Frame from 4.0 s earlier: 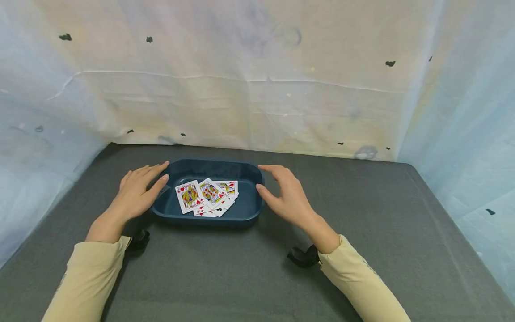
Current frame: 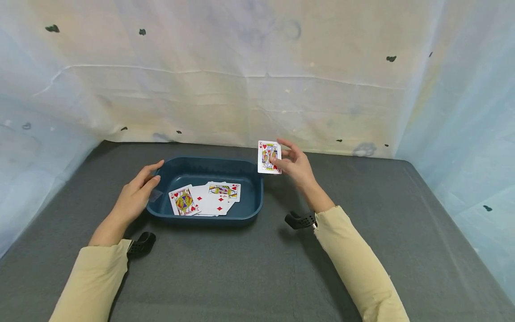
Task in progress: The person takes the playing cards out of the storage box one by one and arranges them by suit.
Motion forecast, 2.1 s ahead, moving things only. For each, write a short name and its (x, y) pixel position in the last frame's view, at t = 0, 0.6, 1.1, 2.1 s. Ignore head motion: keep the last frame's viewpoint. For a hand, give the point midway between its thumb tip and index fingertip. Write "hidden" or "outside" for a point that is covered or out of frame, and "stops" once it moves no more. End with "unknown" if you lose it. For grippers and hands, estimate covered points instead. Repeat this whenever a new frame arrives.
king of hearts card: (270, 157) (277, 174) (277, 178) (283, 177)
right hand: (271, 149) (278, 166) (279, 172) (238, 155)

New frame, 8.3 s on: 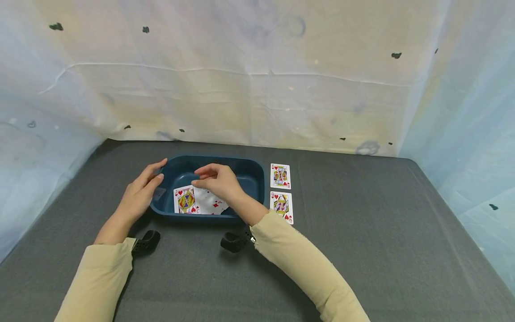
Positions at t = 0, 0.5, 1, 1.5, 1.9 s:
jack of hearts card: (186, 200) (186, 200) (187, 201) (185, 198) (192, 178)
right hand: (190, 179) (184, 192) (189, 199) (189, 193) (198, 168)

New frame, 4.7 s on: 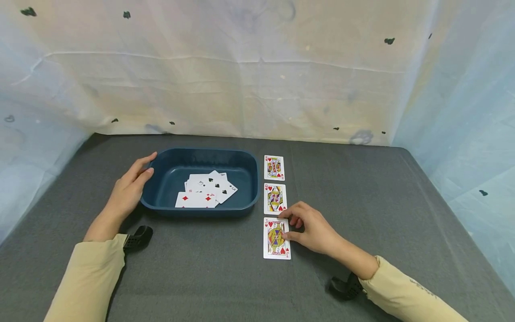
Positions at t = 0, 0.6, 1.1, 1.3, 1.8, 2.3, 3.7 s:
four of diamonds card: (196, 200) (196, 200) (196, 200) (196, 200) (196, 200) (194, 201) (202, 186)
right hand: (279, 229) (268, 192) (235, 171) (216, 171) (190, 179) (190, 198) (200, 174)

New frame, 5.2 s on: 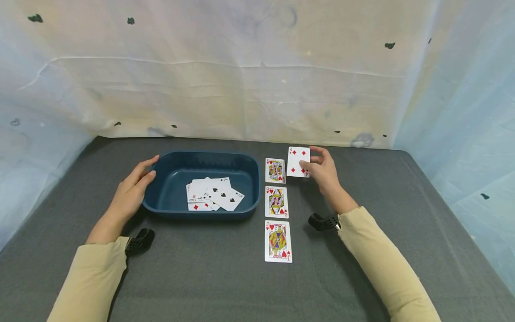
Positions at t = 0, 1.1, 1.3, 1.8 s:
four of diamonds card: (299, 162) (299, 173) stops
right hand: (303, 154) (303, 165) (303, 160) (279, 145)

